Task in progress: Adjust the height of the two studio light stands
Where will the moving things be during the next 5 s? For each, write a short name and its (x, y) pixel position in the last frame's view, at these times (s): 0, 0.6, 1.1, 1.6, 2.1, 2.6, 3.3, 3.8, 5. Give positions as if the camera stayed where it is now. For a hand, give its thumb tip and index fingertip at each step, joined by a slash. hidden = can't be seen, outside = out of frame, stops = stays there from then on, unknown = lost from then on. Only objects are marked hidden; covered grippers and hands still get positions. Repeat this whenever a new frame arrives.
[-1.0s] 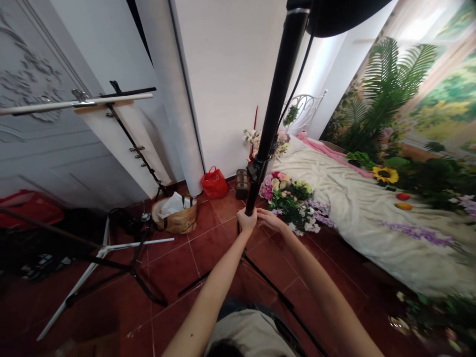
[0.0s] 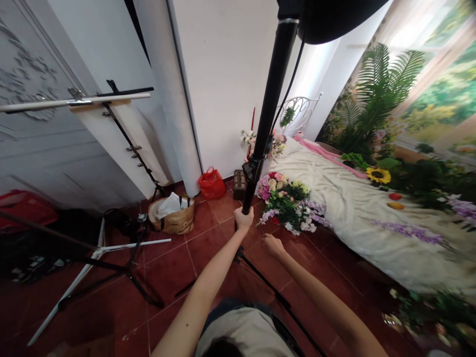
black light stand with dome lamp: (254, 171) (255, 171) (251, 180) (252, 190) stops
left hand: (251, 207)/(251, 215) (252, 207)/(251, 214) (251, 224)/(249, 218) unknown
right hand: (264, 241)/(261, 242) (240, 177)/(256, 158) (240, 182)/(256, 166) (242, 217)/(244, 202) (249, 227)/(252, 212) (250, 220)/(247, 213) (254, 209)/(252, 206) (254, 212)/(255, 208) (252, 211)/(252, 211)

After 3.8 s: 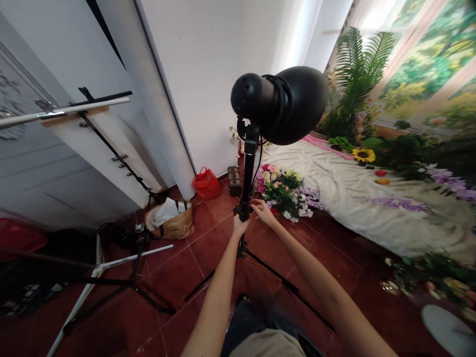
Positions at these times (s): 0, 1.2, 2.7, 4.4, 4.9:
black light stand with dome lamp: (247, 184) (248, 183) (438, 352) stops
left hand: (251, 217)/(249, 213) (252, 216)/(250, 214) outside unknown
right hand: (252, 205)/(253, 201) (250, 204)/(250, 205) outside unknown

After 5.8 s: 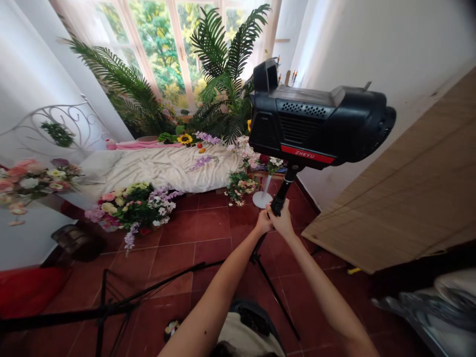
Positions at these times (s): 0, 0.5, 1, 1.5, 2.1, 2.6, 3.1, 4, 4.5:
black light stand with red-striped LED light: (281, 196) (279, 199) (278, 201) (278, 201) (278, 202) (278, 204) (278, 207) (266, 225) hidden
left hand: (283, 219)/(278, 216) (283, 215)/(278, 217) (283, 216)/(279, 217) (283, 216)/(278, 216) (283, 216)/(279, 216) (284, 216)/(279, 215) (282, 217)/(277, 215) (159, 287)/(159, 290) outside
right hand: (267, 207)/(276, 198) (279, 231)/(285, 221) (281, 225)/(277, 232) (283, 225)/(279, 228) (280, 228)/(282, 229) (283, 224)/(280, 232) (280, 230)/(286, 236) (218, 234)/(218, 240) (76, 284)/(84, 290)

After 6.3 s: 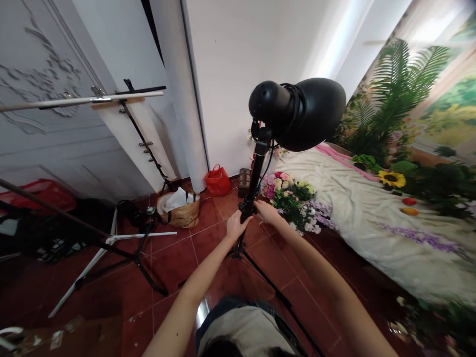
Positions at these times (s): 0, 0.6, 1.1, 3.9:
black light stand with dome lamp: (252, 188) (253, 189) (253, 187) (260, 154)
left hand: (251, 218)/(246, 214) (251, 218)/(246, 215) (251, 218)/(246, 216) (247, 208)/(250, 209)

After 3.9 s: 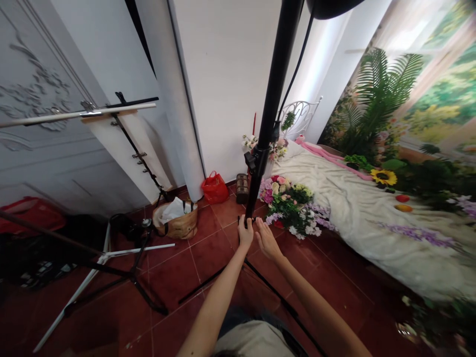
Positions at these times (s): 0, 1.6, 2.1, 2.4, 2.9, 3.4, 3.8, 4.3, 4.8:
black light stand with dome lamp: (259, 164) (267, 176) (274, 187) (269, 204) (258, 211) (252, 199) hidden hidden hidden
left hand: (249, 219)/(252, 219) (249, 219)/(252, 218) (250, 219)/(253, 218) (250, 219)/(252, 220) (250, 220)/(253, 220) (249, 220)/(253, 220) (250, 221)/(254, 221) (260, 221)/(253, 217) (363, 329)/(359, 316)
right hand: (257, 233)/(257, 219) (260, 220)/(254, 215) (255, 214)/(256, 213) (251, 210)/(252, 211) (254, 216)/(253, 220) unknown

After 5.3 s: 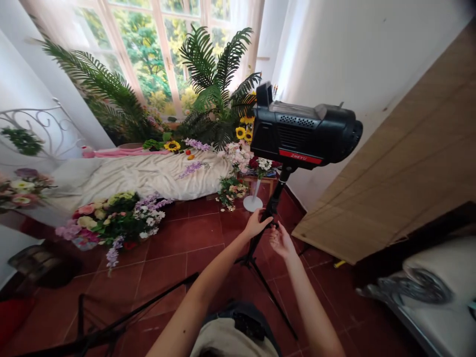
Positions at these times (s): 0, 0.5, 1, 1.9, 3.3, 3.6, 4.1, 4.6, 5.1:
black light stand with red-striped LED light: (274, 201) (275, 201) (275, 202) (279, 192) (291, 160) stops
left hand: (270, 220)/(268, 212) (278, 216)/(273, 213) (278, 215)/(273, 213) (272, 215)/(272, 209) stops
right hand: (278, 223)/(275, 227) (275, 225)/(274, 227) (279, 227)/(279, 224) (269, 205)/(273, 200) (280, 220)/(282, 217) (278, 222)/(277, 222) (278, 223)/(274, 231) (280, 218)/(276, 231) (281, 223)/(277, 227)

